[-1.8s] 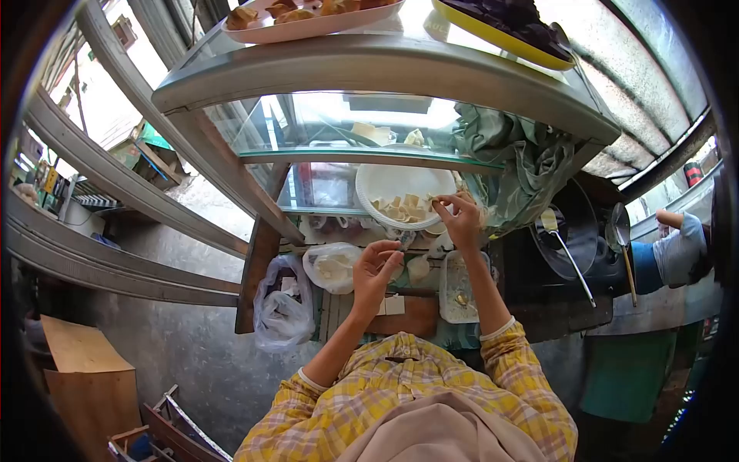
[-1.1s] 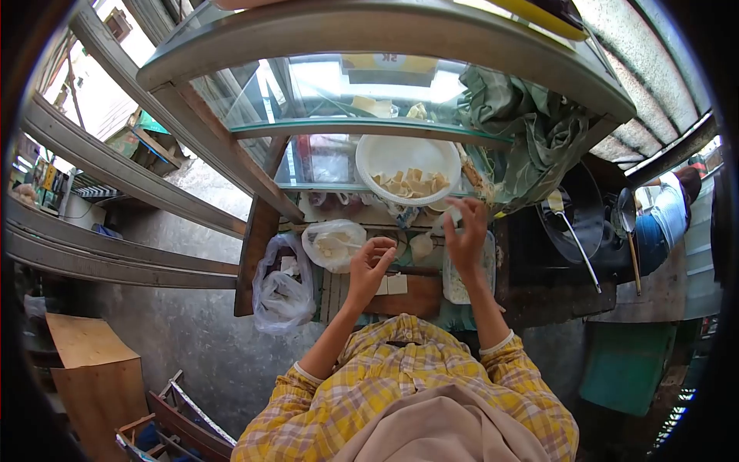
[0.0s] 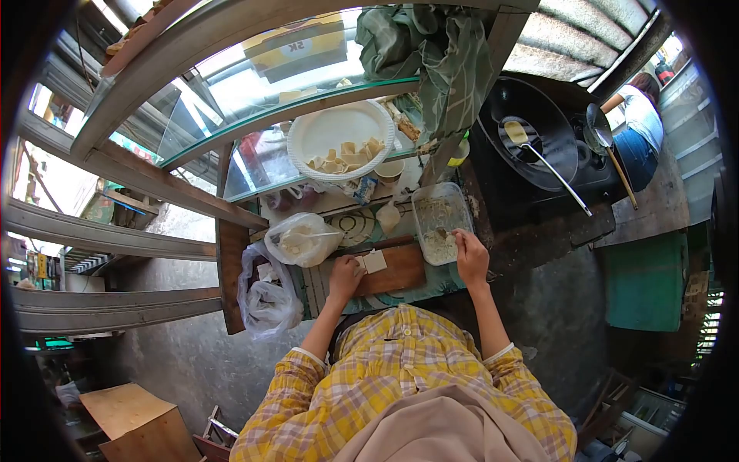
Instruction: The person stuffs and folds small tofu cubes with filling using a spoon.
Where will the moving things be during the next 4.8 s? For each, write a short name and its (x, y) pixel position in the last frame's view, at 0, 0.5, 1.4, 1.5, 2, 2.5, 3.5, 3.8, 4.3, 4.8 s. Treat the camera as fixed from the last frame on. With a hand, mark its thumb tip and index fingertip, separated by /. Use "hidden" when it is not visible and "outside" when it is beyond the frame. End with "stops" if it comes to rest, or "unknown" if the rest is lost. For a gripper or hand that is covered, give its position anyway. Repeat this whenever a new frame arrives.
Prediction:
small metal spoon: (450, 234) (454, 233) (445, 239) (448, 240) (453, 241) (477, 245) (465, 236) (472, 235) (475, 244) (469, 240)
pale square wrapper (tofu piece): (359, 264) (358, 268) (387, 275) (393, 275) (402, 268) (416, 244) (410, 240) (418, 237) (435, 233) (434, 231)
left hand: (363, 272)/(358, 263) (356, 264)/(354, 264) (387, 268)/(394, 268) (392, 270)/(396, 266) (395, 261)/(400, 263) (408, 237)/(415, 239) (400, 234)/(407, 236) (409, 230)/(415, 232) (422, 226)/(431, 230) (420, 226)/(430, 229)
right hand: (460, 235)/(458, 233) (472, 232)/(465, 233) (466, 229)/(458, 235) (473, 230)/(464, 237) (494, 246)/(485, 247) (512, 248)/(499, 250) (502, 250)/(494, 248) (511, 250)/(504, 248) (515, 248)/(503, 250) (505, 259)/(493, 256)

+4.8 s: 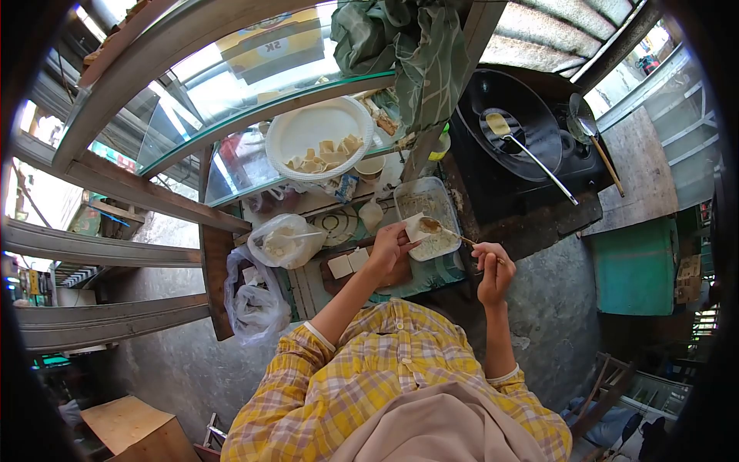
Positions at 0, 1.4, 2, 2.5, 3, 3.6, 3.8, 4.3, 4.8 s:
small metal spoon: (453, 233) (456, 245) (453, 247) (453, 248) (455, 242) (461, 238) (460, 237) (446, 240) (465, 248)
pale square wrapper (tofu piece): (417, 226) (422, 225) (424, 224) (426, 224) (427, 226) (423, 224) (421, 223) (407, 220) (434, 240)
left hand: (403, 221)/(413, 224) (405, 220)/(418, 221) (408, 219)/(420, 219) (408, 219)/(421, 220) (411, 222)/(424, 223) (408, 219)/(421, 220) (408, 219)/(420, 219) (393, 217)/(404, 215) (422, 230)/(434, 230)
right hand: (490, 251)/(478, 249) (477, 276)/(475, 267) (475, 276)/(474, 267) (479, 281)/(476, 271) (480, 273)/(476, 263) (500, 269)/(491, 261) (500, 266)/(490, 257) (471, 244)/(463, 241) (439, 252)/(436, 238)

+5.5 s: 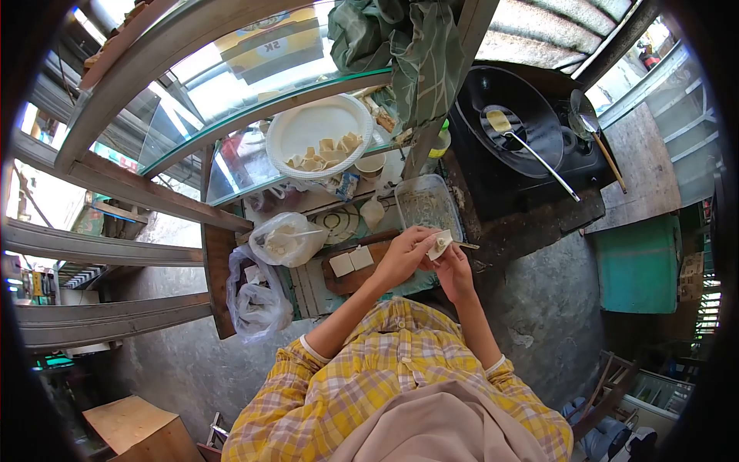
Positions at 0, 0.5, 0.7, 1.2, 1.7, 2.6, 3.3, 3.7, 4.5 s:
pale square wrapper (tofu piece): (440, 244) (442, 234) (440, 231) (437, 228) (437, 232) (418, 236) (339, 196) (294, 144) (300, 146)
left hand: (432, 237)/(440, 234) (436, 255)/(434, 234) (431, 247)/(430, 229) (427, 241)/(428, 227) (428, 242)/(428, 229) (410, 247)/(412, 234) (334, 207)/(332, 193) (286, 199)/(280, 191) (298, 223)/(301, 219)
right hand: (450, 246)/(438, 240) (450, 239)/(444, 232) (448, 240)/(443, 232) (444, 237)/(443, 231) (443, 240)/(442, 233) (424, 240)/(423, 234) (350, 203)/(348, 194) (297, 144)/(296, 138) (303, 144)/(307, 139)

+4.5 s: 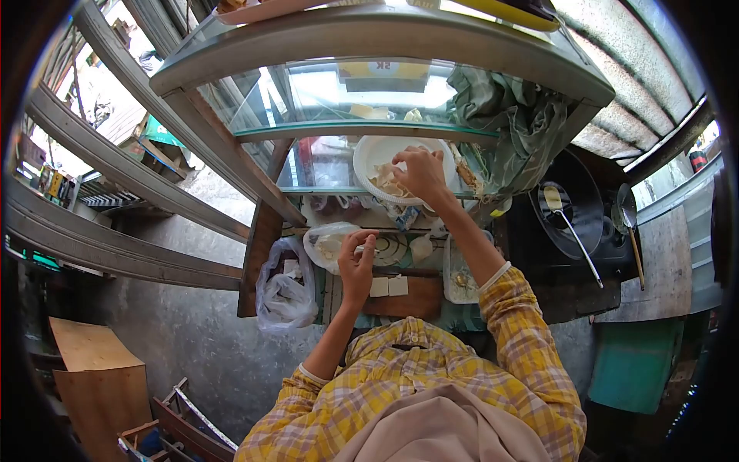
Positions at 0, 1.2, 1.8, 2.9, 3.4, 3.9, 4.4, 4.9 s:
small metal spoon: (468, 284) (482, 283) (475, 284) (482, 283) (500, 287) (479, 282) (484, 276) (501, 279)
pale square wrapper (tofu piece): (379, 286) (385, 286) (386, 287) (410, 291) (443, 274) (434, 279) (431, 279) (439, 269)
left hand: (373, 238)/(376, 235) (385, 291)/(383, 280) (391, 285)/(390, 286) (408, 290)/(407, 287) (439, 269)/(442, 266) (430, 274)/(432, 271) (427, 275)/(429, 272) (434, 263)/(438, 265)
right hand: (394, 169)/(397, 165) (489, 286)/(487, 283) (488, 282)/(481, 284) (505, 289)/(497, 289) (524, 298)/(515, 296) (491, 285)/(485, 286) (500, 279)/(492, 280) (532, 286)/(516, 285)

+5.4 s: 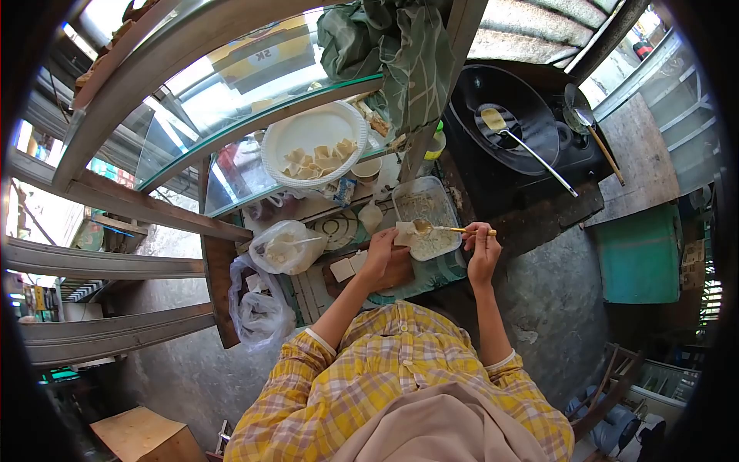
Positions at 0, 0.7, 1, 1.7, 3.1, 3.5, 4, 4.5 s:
small metal spoon: (450, 229) (436, 237) (438, 237) (467, 220) (454, 243) stops
pale square wrapper (tofu piece): (404, 233) (411, 231) (409, 232) (407, 228) (425, 243) (429, 236) stops
left hand: (394, 228)/(404, 230) (397, 228)/(408, 230) (395, 227)/(406, 230) (393, 226)/(403, 226) (416, 240)/(422, 245) (423, 254)/(419, 233) (421, 251)/(418, 235) (416, 245)/(415, 233)
right hand: (484, 226)/(468, 231) (453, 253)/(450, 248) (460, 257)/(455, 250) (510, 240)/(493, 236) (433, 247)/(424, 243) (440, 238)/(431, 234) (436, 239)/(431, 234) (432, 240)/(429, 237)

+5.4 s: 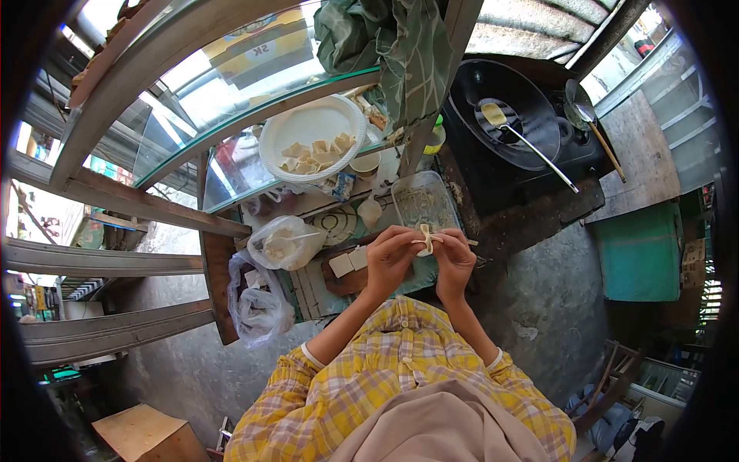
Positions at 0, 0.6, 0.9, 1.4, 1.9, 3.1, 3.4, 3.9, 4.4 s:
small metal spoon: (466, 240) (466, 240) (466, 240) (466, 240) (466, 240) (466, 240) (432, 224) (431, 235) (437, 238)
pale square wrapper (tofu piece): (427, 238) (404, 240) (358, 233) (304, 159) (283, 156) hidden hidden hidden hidden
pale square wrapper (tofu piece): (341, 264) (341, 264) (341, 264) (341, 264) (341, 264) (341, 264) (344, 266) (358, 260) (382, 257)
left hand: (422, 246)/(420, 236) (398, 249)/(396, 238) (353, 244)/(350, 233) (298, 228)/(289, 218) (289, 249)/(286, 243) (345, 274)/(337, 259) (342, 268)/(339, 264) (357, 261)/(355, 259) (376, 253)/(377, 251)
right hand: (430, 244)/(432, 235) (408, 245)/(408, 236) (369, 239)/(365, 230) (307, 162)/(307, 156) (291, 152)/(287, 147) (447, 226)/(450, 221) (449, 219)/(447, 219) (453, 228)/(447, 233) (468, 237)/(457, 240)

